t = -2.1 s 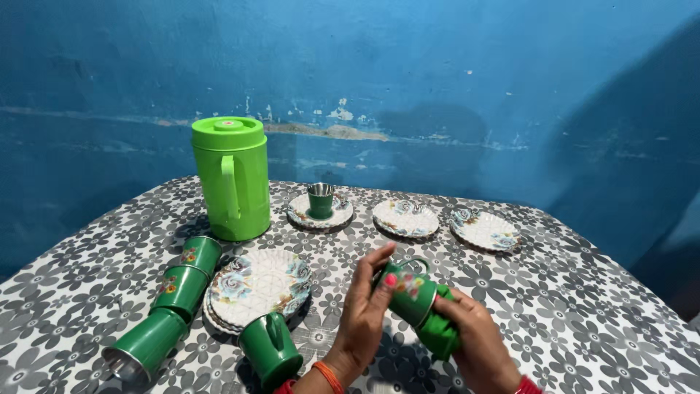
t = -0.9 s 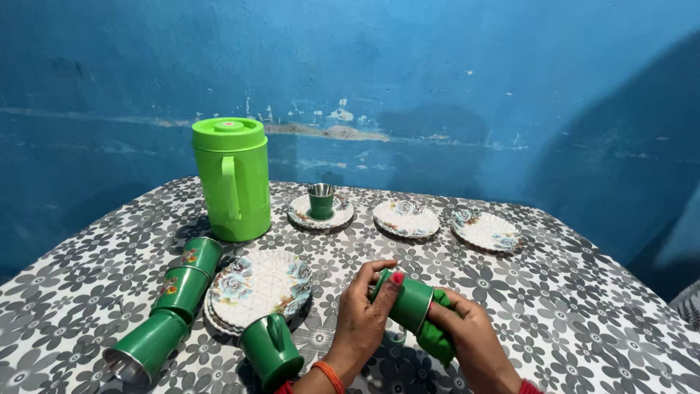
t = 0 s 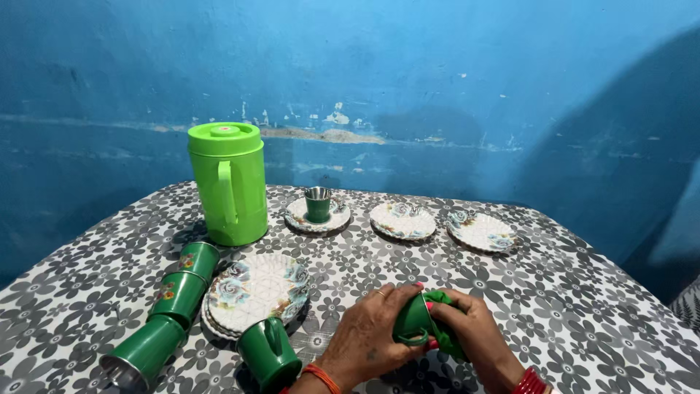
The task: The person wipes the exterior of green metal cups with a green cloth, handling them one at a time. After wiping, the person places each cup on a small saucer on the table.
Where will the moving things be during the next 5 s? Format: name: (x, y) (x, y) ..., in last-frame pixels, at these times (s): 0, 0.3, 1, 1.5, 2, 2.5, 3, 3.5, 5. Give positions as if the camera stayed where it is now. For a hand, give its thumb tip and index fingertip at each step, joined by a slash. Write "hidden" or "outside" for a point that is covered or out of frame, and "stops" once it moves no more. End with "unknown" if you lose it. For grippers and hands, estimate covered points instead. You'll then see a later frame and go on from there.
green metal cup with flower print: (410, 320) (397, 305) (390, 305) (394, 308) (392, 303) (384, 308) (378, 294) (379, 295) (385, 296)
green cloth: (445, 325) (447, 302) (409, 304) (403, 302) (414, 323) (398, 300) (386, 322) (387, 321) (420, 306)
left hand: (434, 348)/(420, 287) (424, 313)/(405, 275) (390, 283)/(390, 278) (384, 280)/(395, 278) (377, 276)/(386, 285) (364, 271)/(381, 271) (346, 269)/(375, 270) (340, 272)/(373, 271) (364, 271)/(374, 268)
right hand: (432, 304)/(421, 305) (456, 286)/(445, 286) (411, 331)/(402, 301) (408, 323)/(398, 302) (418, 325)/(408, 309) (408, 331)/(396, 299) (400, 354)/(381, 328) (405, 348)/(385, 321) (421, 325)/(407, 294)

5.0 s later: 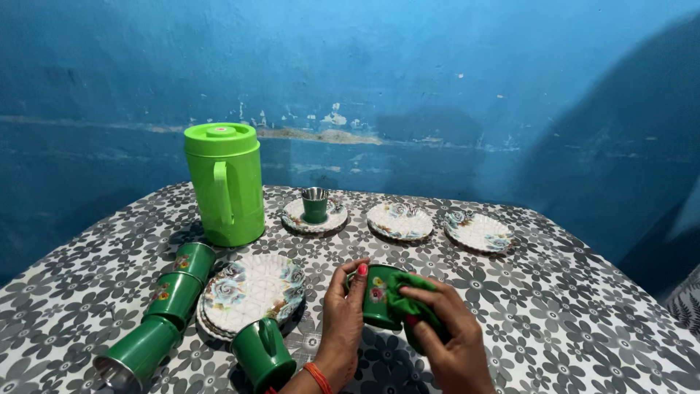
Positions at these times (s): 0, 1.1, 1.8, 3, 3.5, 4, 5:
green cloth: (416, 306) (421, 298) (418, 294) (410, 300) (399, 303) (400, 304) (435, 318)
left hand: (360, 271)/(371, 268) (360, 266)/(387, 280) (367, 269)/(394, 291) (375, 275)/(390, 280) (364, 269)/(379, 271) (354, 266)/(375, 271) (387, 283)/(384, 258)
right hand: (417, 325)/(404, 294) (425, 317)/(414, 286) (419, 317)/(408, 289) (412, 323)/(399, 296) (403, 331)/(390, 305) (403, 333)/(391, 307) (434, 299)/(422, 296)

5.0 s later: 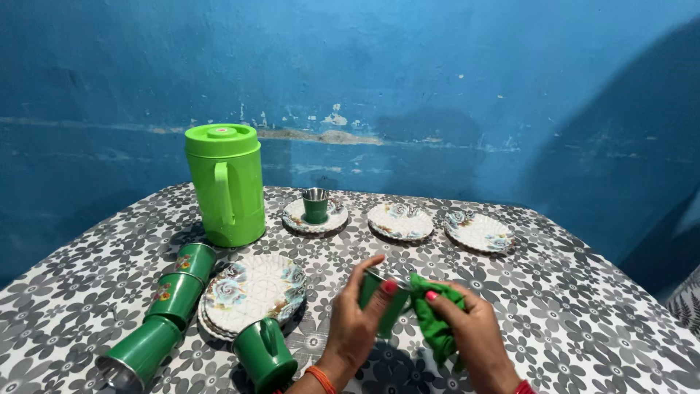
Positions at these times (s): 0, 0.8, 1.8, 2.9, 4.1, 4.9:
green cloth: (435, 317) (434, 320) (416, 339) (427, 311) (422, 304) (430, 306)
left hand: (387, 283)/(385, 258) (402, 293)/(388, 262) (403, 288)/(380, 262) (363, 271)/(372, 277) (360, 271)/(388, 291) (372, 271)/(391, 281)
right hand: (435, 299)/(422, 296) (426, 302)/(418, 292) (407, 324)/(400, 318) (424, 297)/(419, 276) (425, 319)/(413, 290) (429, 315)/(420, 285)

